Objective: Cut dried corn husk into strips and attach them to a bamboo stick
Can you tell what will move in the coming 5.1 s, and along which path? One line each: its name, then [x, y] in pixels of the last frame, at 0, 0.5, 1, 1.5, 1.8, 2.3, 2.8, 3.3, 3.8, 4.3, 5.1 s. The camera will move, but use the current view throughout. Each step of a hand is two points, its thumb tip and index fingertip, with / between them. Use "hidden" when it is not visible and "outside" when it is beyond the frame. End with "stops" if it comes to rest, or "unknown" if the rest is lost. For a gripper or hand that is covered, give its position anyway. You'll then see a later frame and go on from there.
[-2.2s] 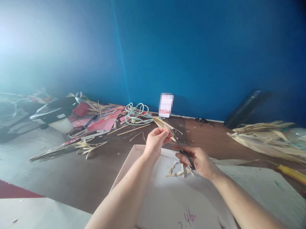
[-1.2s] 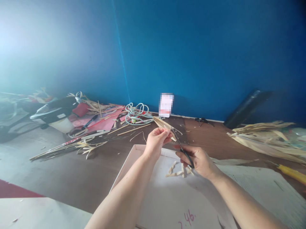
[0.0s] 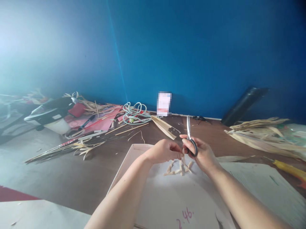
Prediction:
small corn husk piece: [183, 159] [182, 173] stops
left hand: [183, 156]/[182, 157] [181, 160]/[181, 160] [181, 158]/[180, 159] [176, 159]/[177, 163] [177, 158]/[176, 160] [185, 165]/[188, 164] [183, 165]/[184, 167] [179, 156]/[180, 158] [170, 159]/[171, 160] [170, 174]/[169, 170] [168, 167]/[170, 166]

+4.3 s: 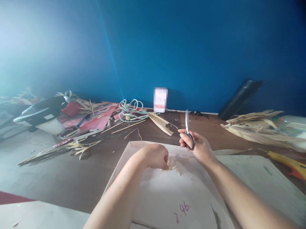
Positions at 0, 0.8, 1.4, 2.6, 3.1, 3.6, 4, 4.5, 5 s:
black-handled scissors: [188, 132] [188, 132] [187, 133] [186, 133] [187, 132] [186, 133] [187, 133] [194, 131] [193, 131]
narrow corn husk strip: hidden hidden hidden hidden [174, 151] [175, 137] [178, 139] [180, 138] [177, 133]
left hand: [167, 170]/[166, 166] [165, 162]/[167, 162] [169, 163]/[172, 165] [164, 164]/[167, 164] [172, 152]/[172, 149] [178, 140]/[176, 145] [179, 146]/[178, 146] [176, 144]/[176, 143] [173, 132]/[171, 134]
right hand: [182, 134]/[179, 132] [182, 134]/[179, 131] [181, 135]/[179, 132] [180, 136]/[178, 132] [182, 135]/[179, 131] [179, 139]/[177, 130] [180, 139]/[178, 131] [185, 134]/[185, 126] [184, 134]/[184, 127]

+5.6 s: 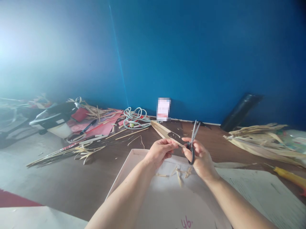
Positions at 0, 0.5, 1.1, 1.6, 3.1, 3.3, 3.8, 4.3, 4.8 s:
black-handled scissors: [192, 144] [191, 144] [193, 143] [187, 146] [192, 142] [193, 142] [181, 154] stops
narrow corn husk strip: [178, 143] [177, 142] [177, 143] [176, 144] [182, 146] [179, 143] [171, 135] stops
left hand: [179, 144]/[177, 146] [177, 142]/[174, 144] [178, 144]/[176, 145] [176, 141]/[176, 144] [183, 150]/[181, 151] [181, 146]/[179, 148] [173, 137]/[171, 139] stops
right hand: [183, 148]/[183, 140] [181, 149]/[182, 140] [184, 146]/[184, 138] [179, 151]/[178, 142] [184, 146]/[183, 138] [185, 145]/[184, 137] [175, 155]/[171, 148] stops

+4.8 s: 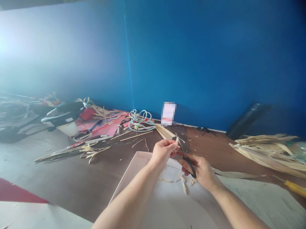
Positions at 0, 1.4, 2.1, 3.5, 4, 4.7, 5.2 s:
black-handled scissors: [185, 158] [186, 156] [200, 148] [195, 151] [193, 152] stops
narrow corn husk strip: [177, 141] [177, 142] [187, 152] [181, 150] stops
left hand: [179, 142]/[178, 145] [179, 143]/[177, 145] [186, 155]/[186, 155] [183, 148]/[179, 153] [181, 147]/[178, 153] [181, 146]/[180, 150] [178, 145]/[178, 152]
right hand: [179, 161]/[175, 154] [180, 160]/[177, 153] [191, 151]/[189, 143] [186, 156]/[186, 145] [184, 157]/[184, 147] stops

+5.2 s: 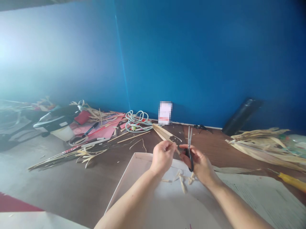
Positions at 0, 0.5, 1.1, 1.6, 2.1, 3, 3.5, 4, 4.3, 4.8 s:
black-handled scissors: [189, 150] [189, 151] [194, 148] [190, 150] [183, 158] [183, 158] [182, 157] [194, 150] [193, 149] [190, 151]
narrow corn husk strip: [176, 149] [176, 149] [180, 144] [174, 142] [172, 139] [172, 140] [172, 140] [180, 145] [181, 145] [179, 148]
left hand: [175, 144]/[175, 151] [176, 144]/[174, 151] [183, 148]/[180, 149] [177, 142]/[175, 145] [171, 138]/[170, 140] [172, 138]/[171, 140] [172, 139]/[171, 140] [184, 150]/[181, 152] [184, 149]/[182, 152] [180, 145]/[179, 146]
right hand: [181, 156]/[180, 146] [180, 156]/[180, 148] [185, 152]/[184, 144] [183, 152]/[181, 146] [178, 161]/[172, 156] [177, 162]/[173, 155] [177, 161]/[172, 155] [185, 152]/[184, 142] [184, 153]/[183, 143] [181, 156]/[180, 145]

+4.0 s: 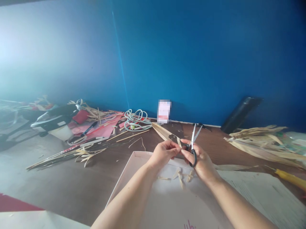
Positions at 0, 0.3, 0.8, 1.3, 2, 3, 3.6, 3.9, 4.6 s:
black-handled scissors: [193, 148] [191, 147] [189, 149] [188, 149] [192, 149] [182, 155] stops
narrow corn husk strip: [179, 143] [180, 144] [178, 146] [178, 147] [181, 147] [172, 142] stops
left hand: [183, 148]/[180, 150] [183, 147]/[180, 150] [179, 143]/[177, 144] [179, 144]/[178, 145] [181, 146]/[185, 144] [174, 139]/[174, 144] stops
right hand: [183, 150]/[182, 140] [182, 151]/[182, 141] [179, 154]/[179, 144] [179, 154]/[178, 144] [182, 153]/[178, 149] [176, 159]/[172, 152] stops

